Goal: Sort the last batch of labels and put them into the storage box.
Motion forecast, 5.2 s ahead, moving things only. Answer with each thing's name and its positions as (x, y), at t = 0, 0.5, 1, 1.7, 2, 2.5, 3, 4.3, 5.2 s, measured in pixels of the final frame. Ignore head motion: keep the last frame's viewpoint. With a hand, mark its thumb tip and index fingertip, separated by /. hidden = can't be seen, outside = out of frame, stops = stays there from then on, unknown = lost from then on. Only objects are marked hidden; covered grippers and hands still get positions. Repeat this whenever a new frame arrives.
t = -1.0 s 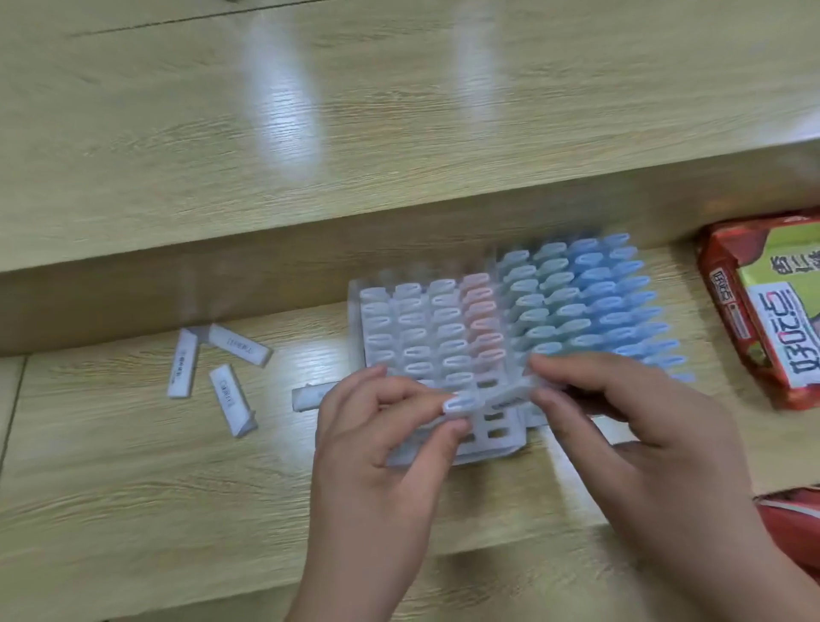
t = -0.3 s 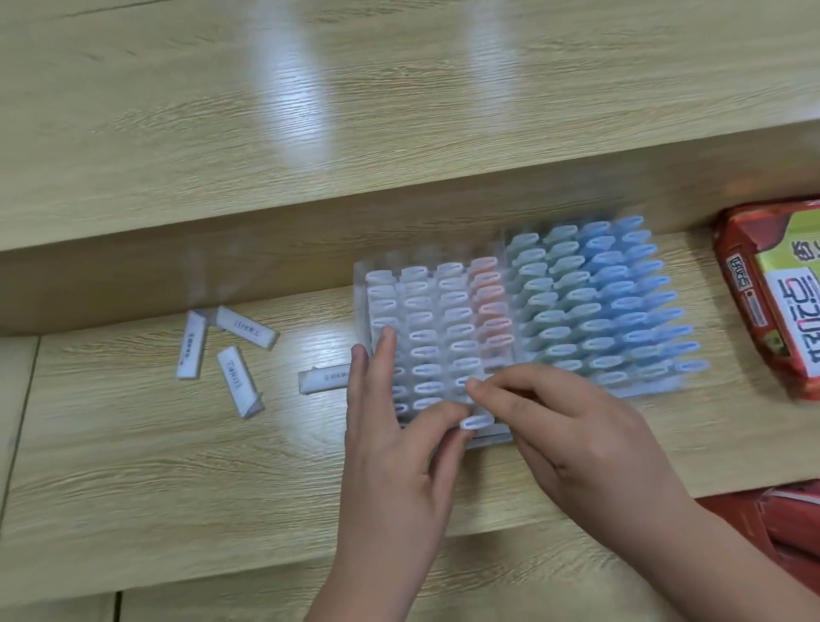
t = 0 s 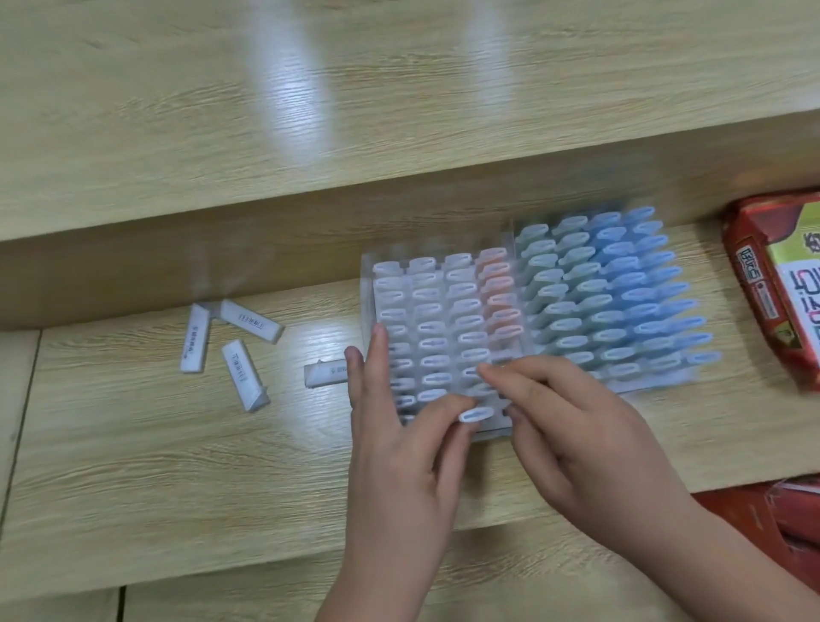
white plastic label: (477, 373) (481, 389) (481, 389) hidden hidden hidden hidden hidden hidden
white plastic label: (243, 375) (243, 375) (243, 375) (243, 375) (250, 363) (254, 309) (522, 360) hidden hidden
white plastic label: (328, 372) (328, 372) (328, 372) (328, 372) (362, 351) (463, 289) (520, 353) hidden hidden
white plastic label: (195, 339) (195, 339) (195, 339) (195, 339) (195, 339) (195, 339) (195, 339) (195, 339) (178, 343)
white plastic label: (251, 321) (251, 321) (251, 321) (251, 321) (251, 321) (251, 321) (251, 321) (251, 321) (256, 294)
left hand: (468, 422)/(481, 409) (476, 426)/(481, 410) (439, 426)/(385, 347) (248, 399)/(218, 371) (251, 380)/(227, 385) (236, 314)/(220, 276) (521, 364)/(527, 355) (411, 372)/(421, 362) (197, 346)/(182, 330)
right hand: (520, 407)/(484, 364) (495, 416)/(485, 400) (513, 411)/(498, 394) (309, 391)/(287, 364) (293, 346)/(285, 338) (479, 245)/(466, 209) (561, 354)/(556, 340) (520, 333)/(482, 321) (233, 299)/(236, 289)

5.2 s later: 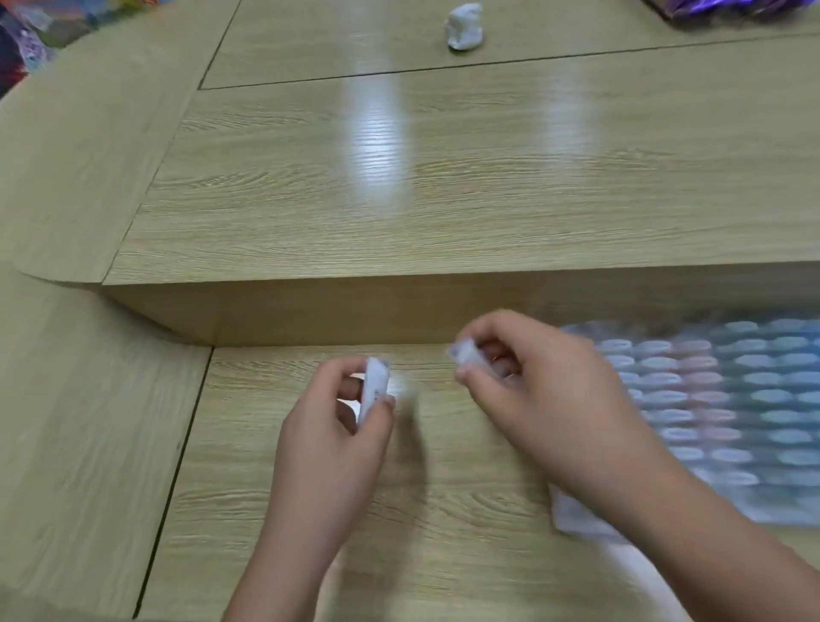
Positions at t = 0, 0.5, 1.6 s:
white plastic label: (373, 389) (759, 446) hidden
white plastic label: (471, 358) outside hidden
left hand: (388, 394)/(383, 378) (799, 473)/(774, 477) (715, 526)/(696, 517)
right hand: (455, 361)/(457, 350) outside (806, 533)/(752, 485)

